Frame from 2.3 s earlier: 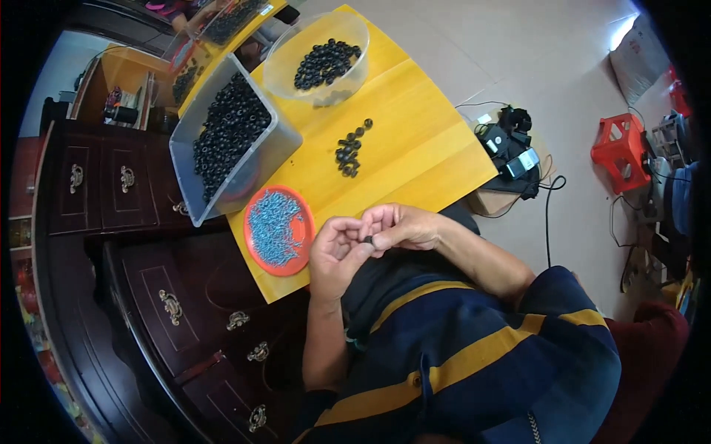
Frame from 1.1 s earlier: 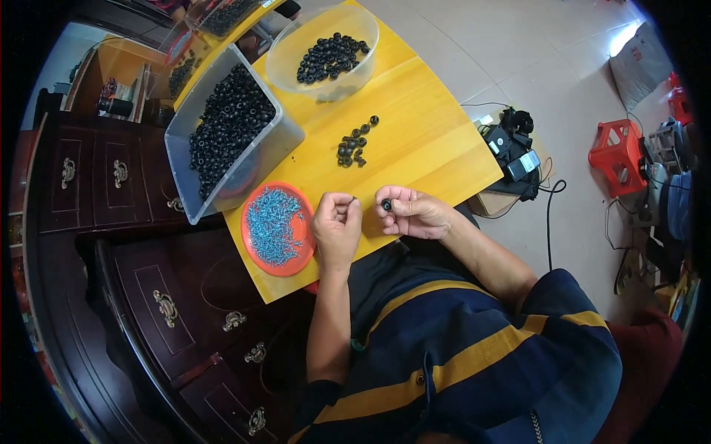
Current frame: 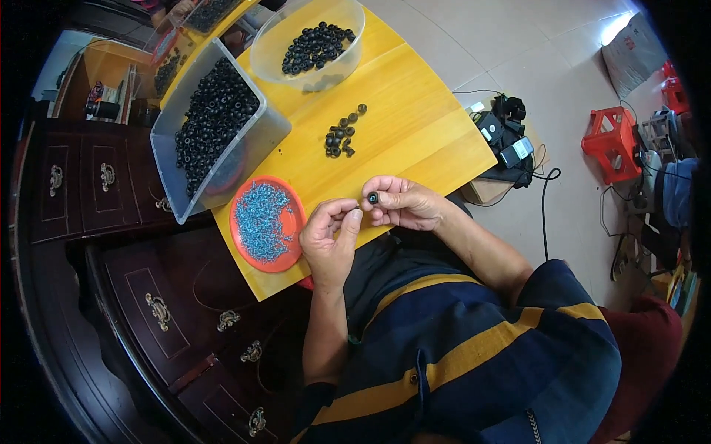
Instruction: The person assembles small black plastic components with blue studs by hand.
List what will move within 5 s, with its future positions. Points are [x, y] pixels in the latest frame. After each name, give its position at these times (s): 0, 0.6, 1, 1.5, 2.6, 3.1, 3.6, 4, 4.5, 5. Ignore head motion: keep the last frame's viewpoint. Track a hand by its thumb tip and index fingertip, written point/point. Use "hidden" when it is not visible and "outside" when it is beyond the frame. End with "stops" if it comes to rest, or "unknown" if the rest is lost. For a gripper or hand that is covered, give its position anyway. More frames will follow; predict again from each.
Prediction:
black plastic ring cap: [372, 199] [369, 206] [368, 210] [364, 215] [367, 246] [363, 242] [359, 235] [355, 235] [351, 238] [352, 226]
left hand: [355, 211]/[351, 201] [363, 213]/[356, 207] [364, 219]/[358, 212] [368, 227]/[358, 208] [377, 253]/[364, 232] [375, 247]/[361, 229] [372, 240]/[358, 217] [368, 239]/[355, 221] [363, 237]/[352, 224] [364, 228]/[352, 212]
right hand: [382, 194]/[367, 192] [379, 203]/[368, 198] [376, 205]/[367, 203] [372, 209]/[360, 206] [372, 237]/[374, 228] [368, 229]/[370, 226] [361, 225]/[370, 217] [358, 232]/[367, 220] [360, 211]/[359, 216] [360, 209]/[359, 207]

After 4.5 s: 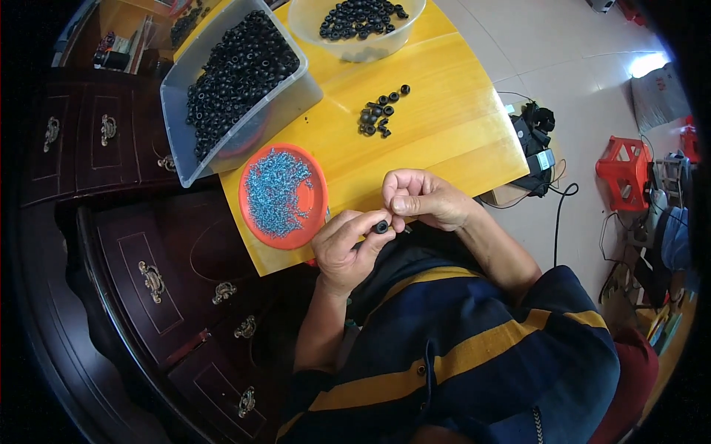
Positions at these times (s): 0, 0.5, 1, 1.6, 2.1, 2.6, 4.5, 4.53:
left hand: [392, 227]/[384, 212] [394, 217]/[386, 199] [389, 198]/[383, 185] [423, 178]/[411, 178] [426, 176]/[414, 173] [303, 207]/[298, 203] [380, 195]/[382, 188] [381, 194]/[384, 188]
right hand: [397, 201]/[392, 204] [396, 198]/[393, 195] [380, 89]/[377, 82] [276, 377]/[279, 360] [292, 425]/[318, 401] [371, 159]/[367, 157] [399, 192]/[395, 179] [399, 191]/[395, 178]

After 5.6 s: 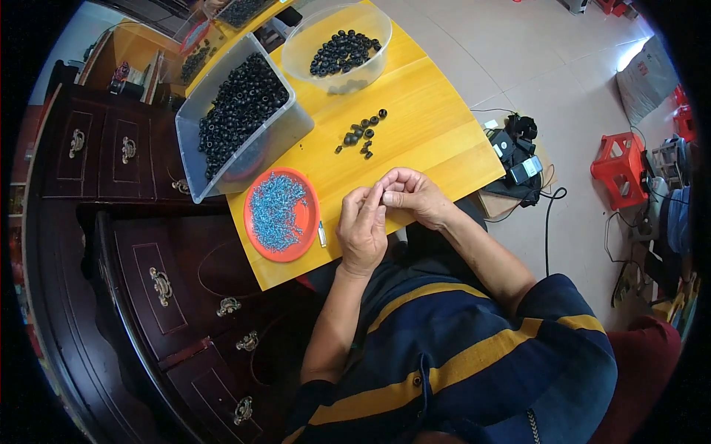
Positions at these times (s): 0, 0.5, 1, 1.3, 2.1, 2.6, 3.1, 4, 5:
black plastic ring cap: hidden [386, 191] [388, 183] [386, 184] [383, 190] [382, 205] [373, 226] [361, 223] [365, 210]
small black plastic insert: [339, 149] [339, 149] [345, 171] [368, 183] [380, 191] hidden hidden hidden hidden
left hand: [382, 203]/[380, 183] [337, 155]/[329, 143] [347, 173]/[344, 168] [364, 187]/[363, 175] [378, 196]/[374, 187] [380, 213]/[373, 204] [374, 235]/[367, 224] [362, 231]/[353, 227] [365, 219]/[356, 215]
right hand: [385, 195]/[380, 186] [393, 193]/[386, 185] [395, 186]/[384, 179] [393, 186]/[383, 178] [393, 189]/[384, 182] [389, 198]/[379, 196] [378, 218]/[369, 217] [368, 216]/[363, 215] [372, 202]/[364, 203]

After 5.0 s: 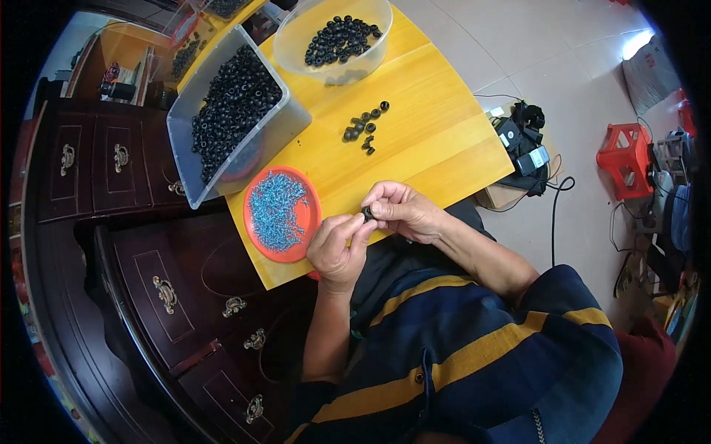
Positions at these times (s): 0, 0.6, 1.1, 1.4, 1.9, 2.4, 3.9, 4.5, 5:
black plastic ring cap: [368, 212] [368, 200] [372, 224] [372, 230] [369, 232] [363, 229] hidden hidden hidden
left hand: [368, 221]/[359, 218] [370, 211]/[359, 201] [381, 238]/[374, 209] [383, 238]/[371, 216] [381, 238]/[367, 221] [373, 234]/[359, 219] [303, 237]/[297, 231] [310, 214]/[307, 206] [309, 209]/[305, 200]
right hand: [375, 204]/[367, 205] [379, 191]/[371, 191] [377, 216]/[375, 207] [377, 222]/[379, 212] [374, 219]/[372, 214] [369, 220]/[359, 229] [390, 132]/[387, 126] [394, 125]/[392, 117] [395, 126]/[393, 118]

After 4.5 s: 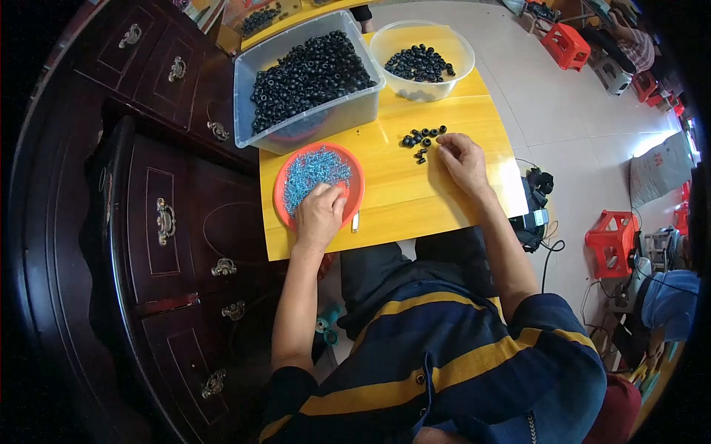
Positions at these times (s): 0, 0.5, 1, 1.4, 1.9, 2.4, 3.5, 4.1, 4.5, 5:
small blue studs: hidden hidden hidden hidden hidden [345, 201] [389, 188] [359, 190] [349, 190] [337, 190]
left hand: [343, 199]/[343, 191] [345, 194]/[343, 185] [345, 192]/[344, 187] [341, 193]/[339, 190] [338, 198]/[337, 191] [342, 208]/[343, 198] [384, 189]/[381, 192] [353, 183]/[358, 197] [326, 186]/[333, 196] [332, 186]/[336, 188]
right hand: [442, 148]/[442, 141] [443, 150]/[442, 142] [443, 150]/[442, 143] [399, 194]/[396, 188] [363, 201]/[360, 196] [348, 198]/[344, 209] [394, 187]/[390, 193] [365, 182]/[363, 189] [361, 173]/[359, 181] [391, 165]/[391, 169]

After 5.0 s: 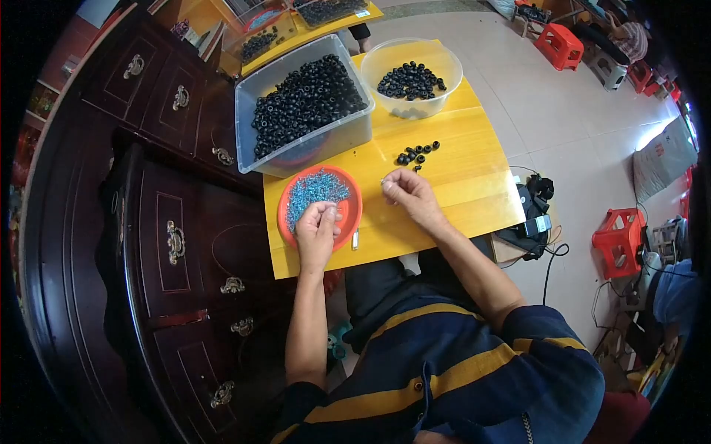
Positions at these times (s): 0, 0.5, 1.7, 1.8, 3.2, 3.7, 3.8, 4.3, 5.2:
small blue studs: [337, 210] [372, 215] [392, 223] [391, 224] hidden hidden hidden hidden hidden
left hand: [332, 207]/[336, 208] [365, 214]/[368, 214] [387, 226]/[388, 223] [386, 225]/[387, 223] [401, 230]/[397, 230] [398, 229]/[397, 231] stops
right hand: [387, 184]/[387, 187] [444, 157]/[446, 155] [397, 223]/[393, 228] [395, 224]/[392, 228] [442, 154]/[445, 152] [435, 151]/[437, 148] [440, 151]/[441, 148] [424, 174]/[424, 166] [426, 160]/[422, 154]

